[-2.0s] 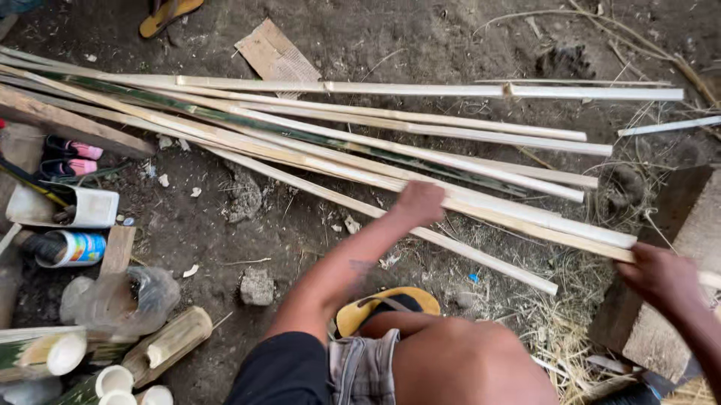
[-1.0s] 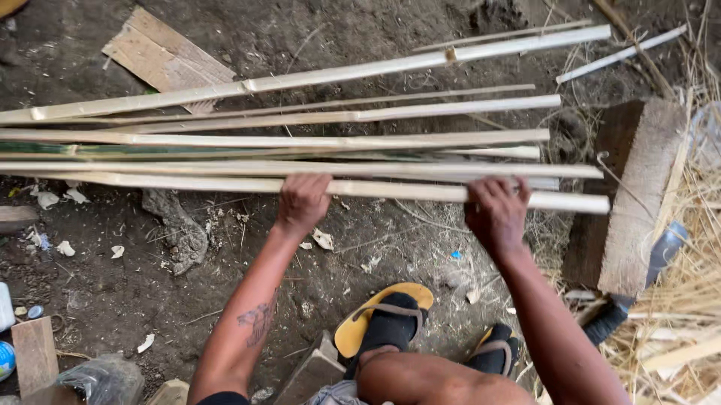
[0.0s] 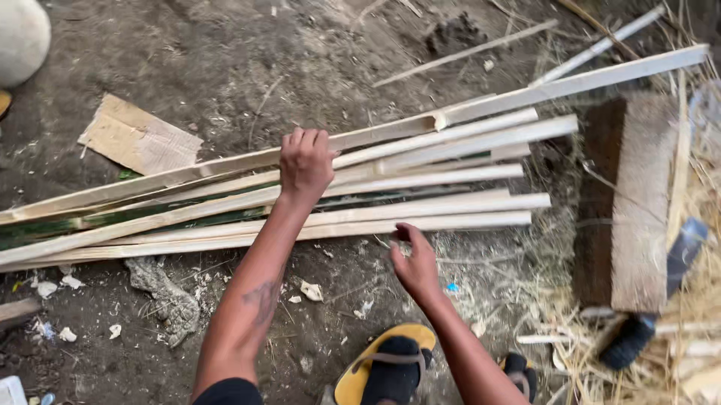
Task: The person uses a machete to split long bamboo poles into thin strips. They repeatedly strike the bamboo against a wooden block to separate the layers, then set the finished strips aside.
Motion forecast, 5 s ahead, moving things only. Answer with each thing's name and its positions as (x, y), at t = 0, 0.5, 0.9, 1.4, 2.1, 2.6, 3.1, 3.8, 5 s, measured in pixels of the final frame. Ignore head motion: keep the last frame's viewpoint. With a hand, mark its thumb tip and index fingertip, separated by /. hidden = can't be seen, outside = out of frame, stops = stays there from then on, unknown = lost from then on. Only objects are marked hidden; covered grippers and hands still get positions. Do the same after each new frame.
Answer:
long pale bamboo strip with nodes: (276, 156) (338, 235) (433, 255) (480, 177) (515, 181) (685, 320) (585, 274) (607, 277) (589, 287)
machete with black handle: (659, 292) (659, 292) (659, 292) (683, 318) (718, 359) (629, 353) (619, 357) (603, 319) (529, 294)
left hand: (335, 152)/(327, 141) (389, 234)/(394, 234) (441, 279)/(427, 220) (416, 216)/(411, 183) (470, 164)/(464, 172) (622, 294)/(637, 261) (421, 297)/(407, 282) (436, 302)/(426, 284) (399, 307)/(385, 304)
right hand: (389, 242)/(397, 225) (362, 258)/(364, 244) (503, 232)/(499, 232) (663, 365)/(679, 366) outside/(693, 404) (580, 392)/(592, 398) (579, 381)/(576, 385) (569, 393)/(599, 387) (549, 384)/(560, 375)

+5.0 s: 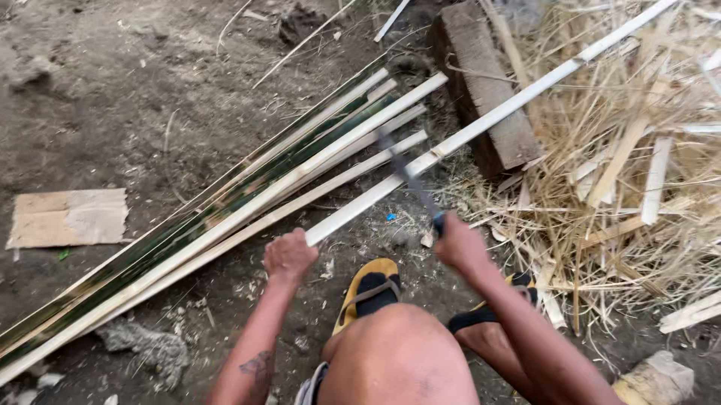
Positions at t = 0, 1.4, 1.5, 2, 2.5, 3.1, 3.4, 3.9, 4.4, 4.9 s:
long pale bamboo strip with nodes: (439, 152) (423, 141) (417, 145) (418, 148) (404, 151) (395, 164) (391, 168) stops
machete with black handle: (413, 186) (487, 140) (475, 140) (467, 142) (460, 138) (444, 152) (453, 155) (455, 152) (448, 151) (478, 143)
left hand: (312, 242)/(301, 246) (280, 233)/(272, 239) (260, 240)/(257, 246) (275, 234)/(262, 231) (316, 215)/(310, 217) (301, 223)/(294, 226) (307, 226)/(296, 228) (297, 234)/(291, 238) (290, 234)/(275, 234) (279, 238)/(265, 233)
right hand: (448, 239)/(453, 228) (501, 198)/(511, 186) (496, 201)/(505, 187) (498, 195)/(507, 183) (481, 202)/(486, 189) (466, 212)/(476, 198) (480, 196)/(485, 189) (474, 209)/(488, 198) (465, 203)/(489, 192) (504, 196)/(515, 184)

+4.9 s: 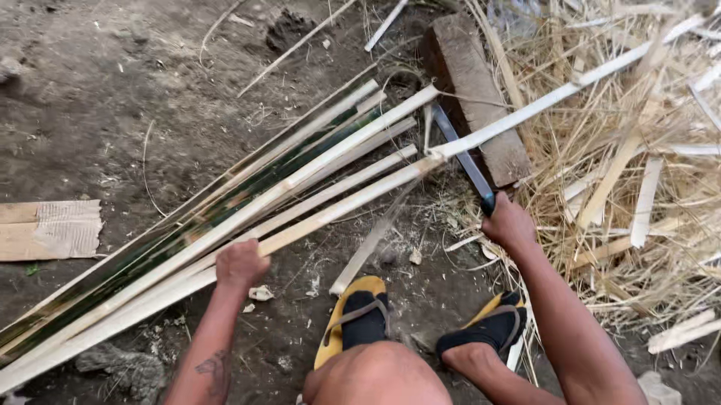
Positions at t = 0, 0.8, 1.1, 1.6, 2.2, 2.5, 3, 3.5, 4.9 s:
long pale bamboo strip with nodes: (377, 189) (370, 194) (376, 191) (396, 188) (418, 168) stops
machete with black handle: (465, 161) (460, 161) (380, 207) (525, 168) (494, 167) stops
left hand: (264, 256)/(249, 251) (300, 238)/(290, 235) (303, 233)/(297, 236) (419, 213)/(420, 202) (610, 310)/(616, 287) (642, 332)/(665, 321) (637, 336)/(649, 327) (691, 357)/outside (598, 246)/(602, 248)
right hand: (492, 213)/(502, 201) (480, 210)/(494, 200) (453, 235)/(445, 222) (516, 238)/(538, 225) (623, 306)/(626, 295) (640, 320)/(638, 305) (639, 324)/(631, 313) (697, 342)/(701, 328) (608, 235)/(600, 244)

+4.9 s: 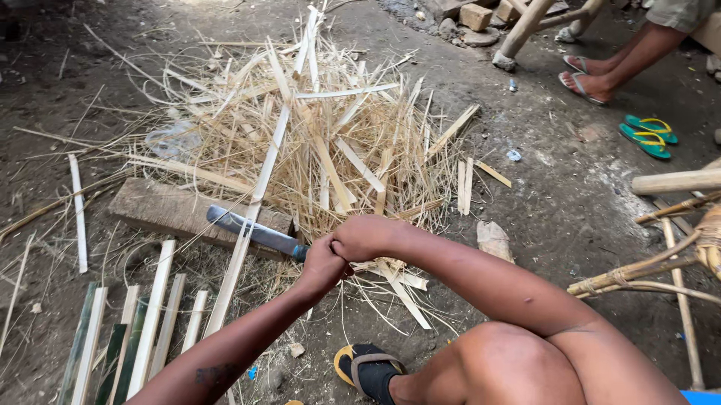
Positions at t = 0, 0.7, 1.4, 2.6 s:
long pale bamboo strip with nodes: (228, 287) (228, 287) (228, 287) (228, 347)
machete with black handle: (266, 236) (266, 236) (266, 236) (291, 233)
left hand: (349, 249)/(354, 245) (308, 250)/(309, 250) (340, 253)/(335, 246) (222, 366)/(195, 365)
right hand: (338, 246)/(346, 249) (297, 252)/(303, 253) (332, 251)/(336, 251) (326, 266)/(327, 254)

